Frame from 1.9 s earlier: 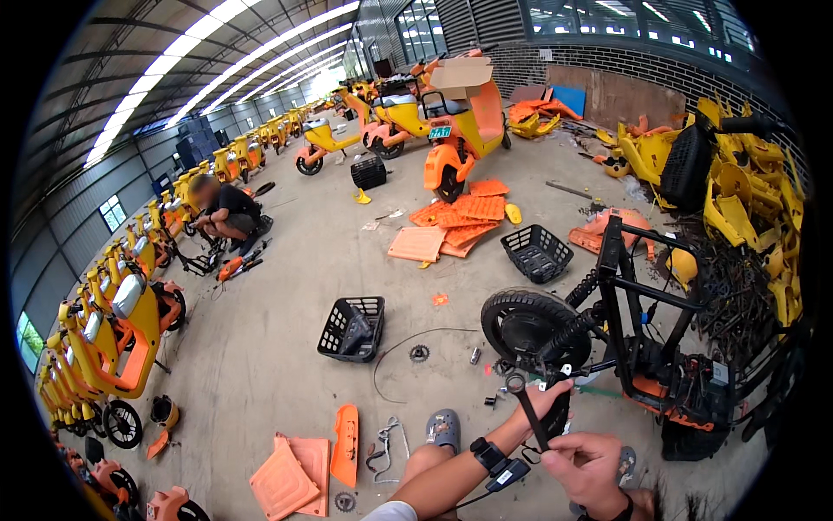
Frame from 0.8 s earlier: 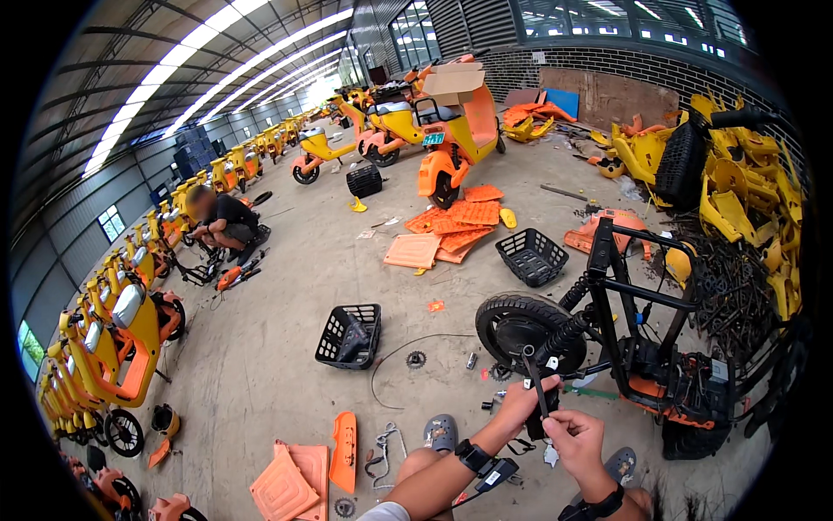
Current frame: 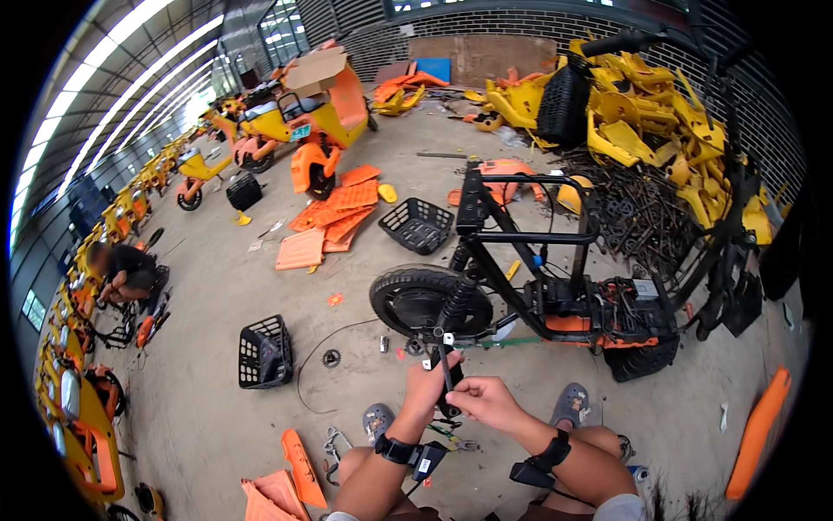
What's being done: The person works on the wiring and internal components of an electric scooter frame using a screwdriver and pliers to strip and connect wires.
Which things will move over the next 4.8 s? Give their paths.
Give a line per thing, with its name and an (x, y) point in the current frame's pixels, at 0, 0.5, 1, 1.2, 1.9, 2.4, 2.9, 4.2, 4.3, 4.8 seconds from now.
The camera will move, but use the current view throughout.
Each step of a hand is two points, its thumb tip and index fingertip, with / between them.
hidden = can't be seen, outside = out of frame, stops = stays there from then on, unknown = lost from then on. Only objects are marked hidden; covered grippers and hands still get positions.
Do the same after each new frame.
black oval module with white bracket and cable: (450, 380) (443, 389) (455, 374) (451, 372) (450, 371) (461, 369) (467, 372) (438, 358) (439, 357) (430, 383)
left hand: (454, 353)/(457, 360) (458, 359)/(454, 373) (470, 356)/(462, 368) (465, 358)/(459, 367) (464, 365)/(454, 372) (476, 361)/(466, 370) (482, 369)/(472, 376) (450, 356)/(445, 364) (449, 357)/(444, 365) (443, 369)/(440, 379)
right hand: (448, 397)/(449, 402) (470, 380)/(456, 383) (563, 239)/(557, 235) (541, 205)/(551, 205) (510, 219)/(510, 214) (482, 232)/(486, 232) (504, 221)/(506, 214) (528, 199)/(515, 184) (575, 195)/(561, 172) unknown

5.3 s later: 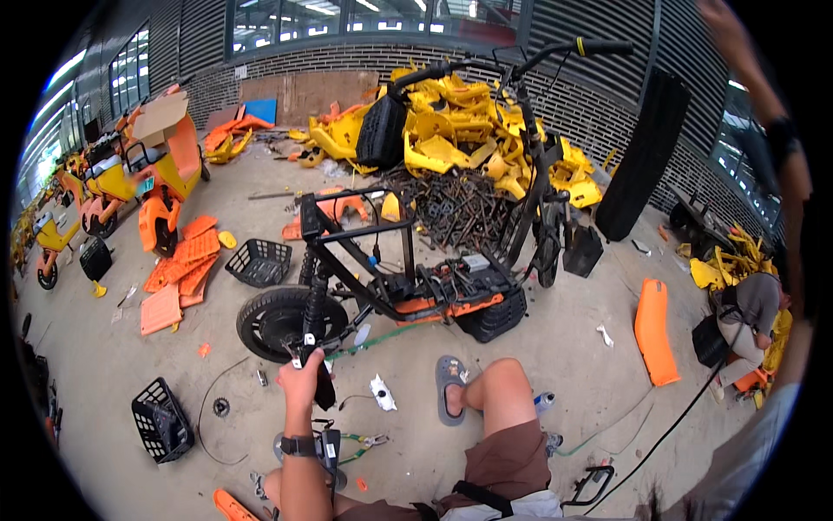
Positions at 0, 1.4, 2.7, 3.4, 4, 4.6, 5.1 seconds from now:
black oval module with white bracket and cable: (318, 375) (310, 379) (334, 375) (325, 370) (323, 395) (340, 377) (311, 363)
screwdriver with black and red handle: hidden hidden hidden hidden hidden (372, 378) (379, 343)
left hand: (319, 350)/(321, 361) (322, 374)/(315, 382) (343, 369)/(330, 378) (335, 364)/(320, 368) (310, 355)/(323, 362) (325, 343)/(343, 351) (284, 338)/(308, 338)
right hand: (649, 0)/outside (331, 229)/(324, 225) (340, 228)/(333, 223) (333, 237)/(310, 216) (372, 361)/(368, 349) (378, 369)/(370, 376) (414, 334)/(402, 342)

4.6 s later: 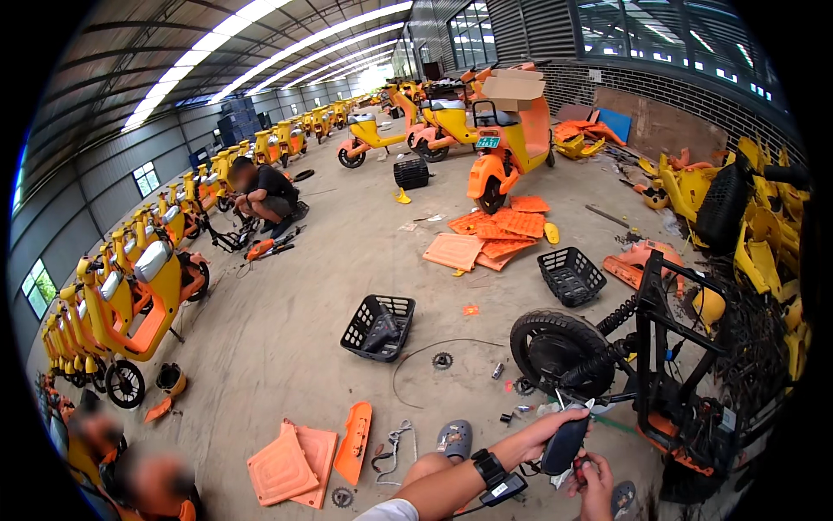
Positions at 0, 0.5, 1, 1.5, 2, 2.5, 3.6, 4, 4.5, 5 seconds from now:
black oval module with white bracket and cable: (565, 444) (558, 414) (555, 403) (535, 392) (535, 396) (538, 397) (534, 397) (543, 400) (556, 406) (564, 403)
screwdriver with black and red handle: (582, 464) (618, 445) (596, 457) (591, 471) (600, 456) (596, 455) (574, 443) (589, 440) (595, 449) (608, 442)
left hand: (586, 409)/(589, 426) (560, 377)/(577, 392) (537, 365)/(570, 378) (508, 356)/(547, 369) (508, 355)/(548, 374) (512, 357)/(550, 376) (528, 367)/(545, 380) (539, 365)/(553, 379) (555, 376)/(567, 389) (561, 369)/(573, 382)
right hand: (594, 463)/(582, 460) (646, 462)/(632, 459) (626, 475)/(617, 469) (629, 482)/(617, 477) (634, 472)/(623, 467) (626, 471)/(619, 465) (595, 456)/(595, 453) (614, 445)/(615, 440) (620, 455)/(620, 450) (630, 447)/(635, 439)

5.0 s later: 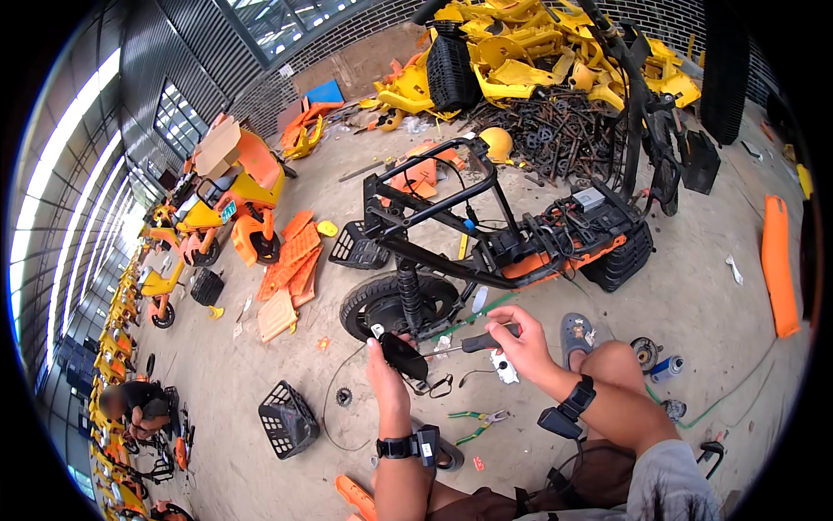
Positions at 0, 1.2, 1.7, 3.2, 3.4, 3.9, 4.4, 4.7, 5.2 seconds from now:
black oval module with white bracket and cable: (404, 356) (391, 376) (408, 370) (428, 358) (440, 347) (492, 312) (486, 348) (450, 380) (455, 364)
screwdriver with black and red handle: (469, 344) (450, 367) (471, 359) (469, 366) (480, 352) (524, 308) (504, 325) (470, 355) (482, 336)
left hand: (367, 341)/(395, 335) (368, 362)/(391, 360) (389, 351)/(406, 351) (386, 348)/(413, 348) (398, 344)/(424, 344) (482, 386)/(490, 386) (451, 377)/(457, 374) (420, 363)/(419, 363) (423, 353)/(429, 357)
right hand: (492, 327)/(490, 317) (473, 352)/(468, 342) (495, 335)/(491, 326) (459, 391)/(454, 386) (464, 375)/(459, 364) (498, 323)/(497, 315) (484, 342)/(482, 338) (460, 371)/(456, 376) (463, 349)/(467, 363)

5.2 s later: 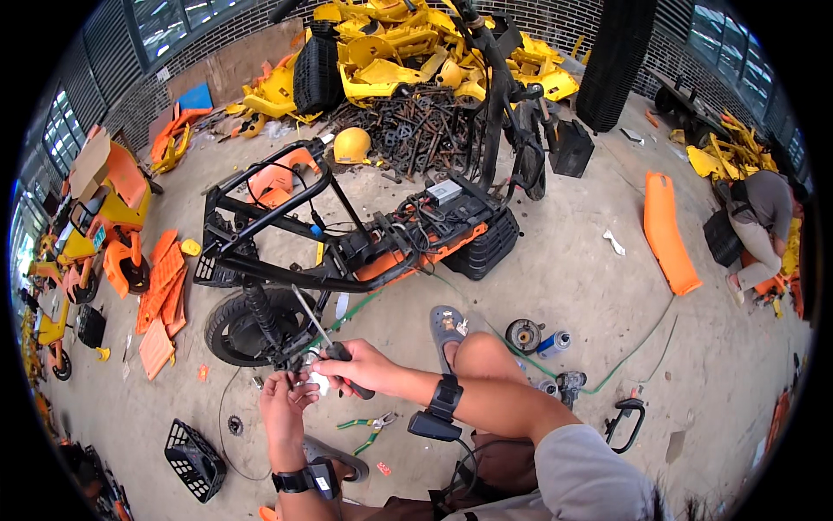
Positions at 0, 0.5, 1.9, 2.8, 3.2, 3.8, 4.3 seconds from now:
black oval module with white bracket and cable: (315, 379) (329, 368) (344, 405) hidden hidden hidden (352, 379)
screwdriver with black and red handle: (333, 348) (343, 349) (343, 364) (310, 363) (321, 337) (350, 339) (378, 340)
left hand: (283, 372)/(290, 376) (316, 363)/(330, 354) (333, 389)/(343, 385) (284, 403)/(288, 392) (341, 385)/(334, 384) (354, 393)/(350, 385) (365, 379)/(353, 382)
right hand: (316, 364)/(324, 377) (330, 368)/(346, 382) (333, 393)/(318, 389) (300, 381)/(305, 383) (317, 348)/(323, 348) (337, 363)/(341, 370) (358, 337)/(368, 346)

